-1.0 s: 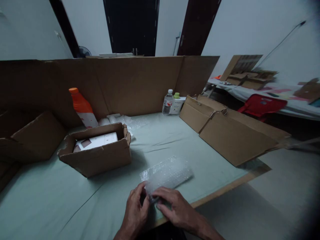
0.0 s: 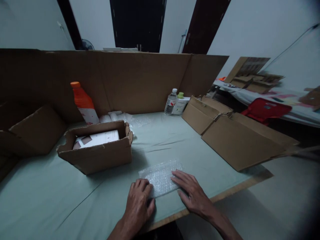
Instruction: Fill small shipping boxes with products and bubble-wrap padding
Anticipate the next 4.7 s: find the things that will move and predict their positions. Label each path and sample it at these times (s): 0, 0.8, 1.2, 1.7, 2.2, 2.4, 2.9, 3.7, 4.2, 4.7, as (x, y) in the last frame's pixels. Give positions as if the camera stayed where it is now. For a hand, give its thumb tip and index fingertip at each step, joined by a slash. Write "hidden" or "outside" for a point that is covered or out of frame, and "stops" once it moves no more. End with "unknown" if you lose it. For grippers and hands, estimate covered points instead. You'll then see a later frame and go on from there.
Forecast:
bubble wrap sheet: (161, 179) (140, 183) (140, 185) (135, 188) (121, 197) (119, 195) (117, 192) (119, 195) (119, 193) (121, 192)
left hand: (149, 200)/(153, 191) (118, 207)/(127, 192) (116, 202)/(124, 194) (110, 195)/(120, 189) (106, 226)/(116, 204) (117, 233)/(118, 211) (120, 215)/(119, 201) (116, 214)/(119, 202) (116, 214)/(119, 204) (117, 228)/(119, 210)
right hand: (182, 189)/(170, 178) (140, 204)/(132, 192) (172, 189)/(156, 179) (158, 194)/(149, 193) (138, 208)/(133, 208) (128, 213)/(123, 213) (126, 202)/(122, 203) (132, 199)/(127, 192) (132, 214)/(124, 212) (130, 206)/(124, 207)

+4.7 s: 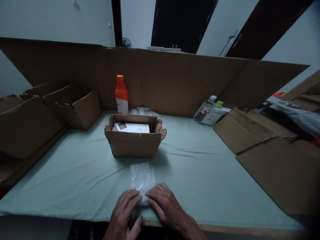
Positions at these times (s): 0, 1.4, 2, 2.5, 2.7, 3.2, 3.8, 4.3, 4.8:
left hand: (136, 212)/(142, 197) (133, 199)/(139, 188) (133, 188)/(136, 179) (134, 185)/(135, 177) (134, 181)/(135, 175) (134, 179)/(136, 173) (137, 182)/(133, 165) (136, 181)/(134, 173) (135, 178)/(130, 165)
right hand: (149, 198)/(144, 197) (146, 199)/(143, 192) (145, 192)/(140, 183) (145, 189)/(140, 181) (144, 183)/(141, 176) (144, 182)/(145, 171) (147, 189)/(145, 168) (146, 189)/(143, 181) (147, 186)/(144, 180)

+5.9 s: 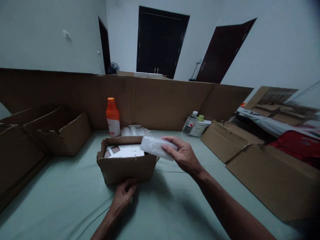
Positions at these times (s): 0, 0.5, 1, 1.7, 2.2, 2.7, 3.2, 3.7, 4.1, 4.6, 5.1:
bubble wrap sheet: (158, 147) (149, 146) (146, 149) (148, 149) (147, 148) (146, 149) (146, 149) (156, 148) (142, 146) (185, 175) (223, 172)
small cardboard box with white product: (127, 161) (127, 161) (127, 161) (127, 161) (127, 161) (127, 161) (129, 159) (140, 160) (123, 167) (166, 184) (201, 173)
left hand: (137, 183)/(138, 181) (134, 185)/(137, 181) (135, 185)/(138, 181) (135, 186)/(139, 181) (135, 186)/(139, 181) (134, 187)/(136, 184) (106, 177)/(100, 173) (122, 180)/(116, 170) (105, 190)/(96, 181) unknown
right hand: (162, 144)/(159, 140) (151, 140)/(149, 141) (144, 147)/(143, 146) (147, 148)/(145, 149) (147, 142)/(144, 144) (167, 149)/(164, 148) (156, 167)/(151, 163) (162, 173)/(159, 166) (151, 178)/(149, 164) (197, 206)/(195, 192) (218, 194)/(210, 180)

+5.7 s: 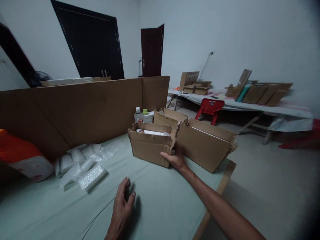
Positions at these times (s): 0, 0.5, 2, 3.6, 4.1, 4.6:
small cardboard box with white product: (151, 145) (154, 132) (162, 132) (155, 132) stops
left hand: (133, 190)/(129, 178) (135, 195)/(135, 188) (171, 153)/(159, 142) outside unknown
right hand: (162, 151)/(169, 138) (168, 148)/(168, 139) (207, 150)/(201, 146) (113, 223)/(103, 224) outside/(95, 229) (93, 235)/(75, 219)

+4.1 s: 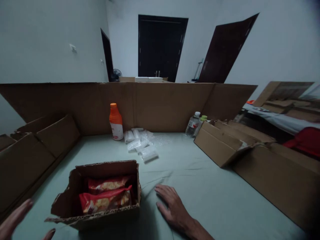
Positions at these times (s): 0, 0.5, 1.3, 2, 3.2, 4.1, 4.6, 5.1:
small cardboard box with red snack packs: (100, 199) (118, 174) (127, 163) (133, 155) stops
folded bubble wrap piece: (149, 155) (149, 155) (172, 155) (166, 175) (169, 211) (168, 203) (164, 201) (160, 200)
right hand: (160, 205)/(152, 191) (153, 194)/(144, 176) (185, 159)/(180, 157) (158, 164)/(157, 165) (177, 226)/(171, 217) unknown

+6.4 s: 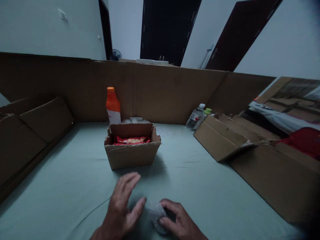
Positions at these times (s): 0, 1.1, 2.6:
small cardboard box with red snack packs: (133, 146) (134, 148) (158, 169)
folded bubble wrap piece: (158, 217) (131, 151) hidden
left hand: (139, 195)/(141, 178) (117, 161)/(123, 156) unknown
right hand: (160, 218)/(158, 219) (141, 150)/(141, 155) (195, 201)/(198, 163)

